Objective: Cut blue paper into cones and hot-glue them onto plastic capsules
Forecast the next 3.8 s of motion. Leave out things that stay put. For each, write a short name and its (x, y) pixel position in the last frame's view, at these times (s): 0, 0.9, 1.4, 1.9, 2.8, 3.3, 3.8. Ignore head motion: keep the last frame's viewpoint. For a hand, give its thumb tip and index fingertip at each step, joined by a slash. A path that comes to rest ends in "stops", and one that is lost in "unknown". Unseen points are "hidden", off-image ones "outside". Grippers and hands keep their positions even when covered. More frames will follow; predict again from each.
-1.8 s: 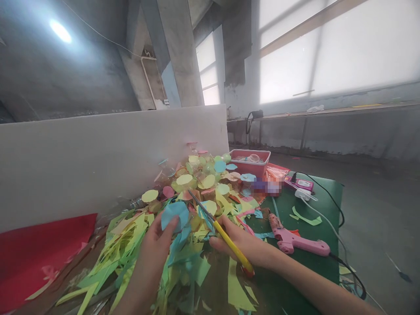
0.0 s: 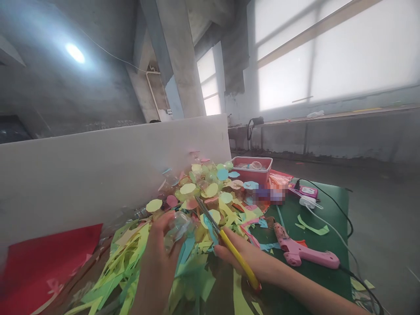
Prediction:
scissors with red and yellow handles: (220, 233) (218, 237) (218, 235) (215, 255) stops
plastic capsule with blue paper base: (179, 227) (179, 225) (175, 225) (190, 226) (223, 255) (224, 297) (240, 312)
left hand: (182, 230)/(176, 216) (179, 221)/(177, 215) (175, 220)/(165, 221) (184, 235)/(184, 247) (221, 276)/(213, 270) unknown
right hand: (213, 250)/(219, 249) (213, 256)/(222, 258) (213, 241)/(229, 259) (225, 268)/(228, 256) (217, 254)/(215, 249) outside/(215, 293) (325, 264)/(313, 246)

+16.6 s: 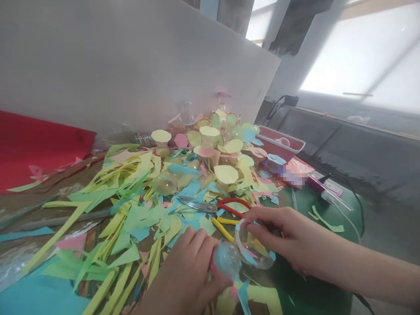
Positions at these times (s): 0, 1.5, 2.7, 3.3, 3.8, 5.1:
clear plastic capsule cup: (255, 243) (242, 247) (242, 249) (240, 245) stops
left hand: (230, 277)/(220, 259) (232, 278)/(215, 268) (232, 279)/(215, 264) (235, 278)/(214, 266) (236, 279)/(215, 265) (234, 279)/(217, 259)
right hand: (245, 226)/(244, 241) (243, 285)/(221, 231) (249, 294)/(227, 239) (245, 263)/(254, 268) (246, 263)/(254, 272) (257, 269)/(262, 285)

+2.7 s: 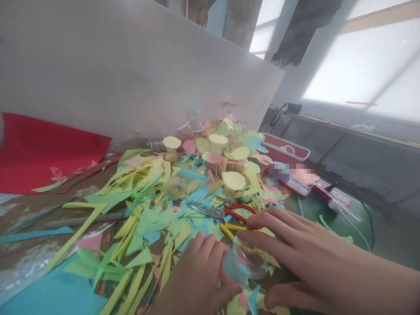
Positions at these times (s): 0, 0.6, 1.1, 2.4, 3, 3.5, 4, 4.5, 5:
right hand: (261, 299)/(238, 244) (255, 269)/(265, 274) (257, 269)/(265, 278) (268, 274)/(274, 291) (277, 221)/(269, 221) (255, 277)/(232, 237) (254, 281)/(231, 238) (251, 283)/(230, 239) (258, 281)/(226, 250)

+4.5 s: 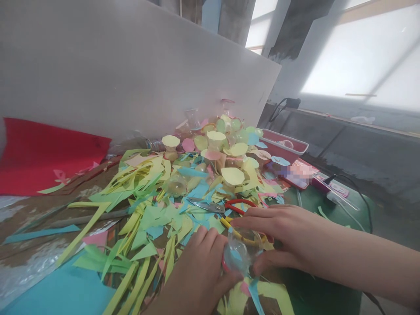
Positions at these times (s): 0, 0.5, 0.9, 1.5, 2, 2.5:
right hand: (250, 270)/(230, 230) (256, 266)/(226, 240) (256, 289)/(226, 221) (251, 273)/(236, 239) (248, 269)/(239, 234) (244, 280)/(254, 242)

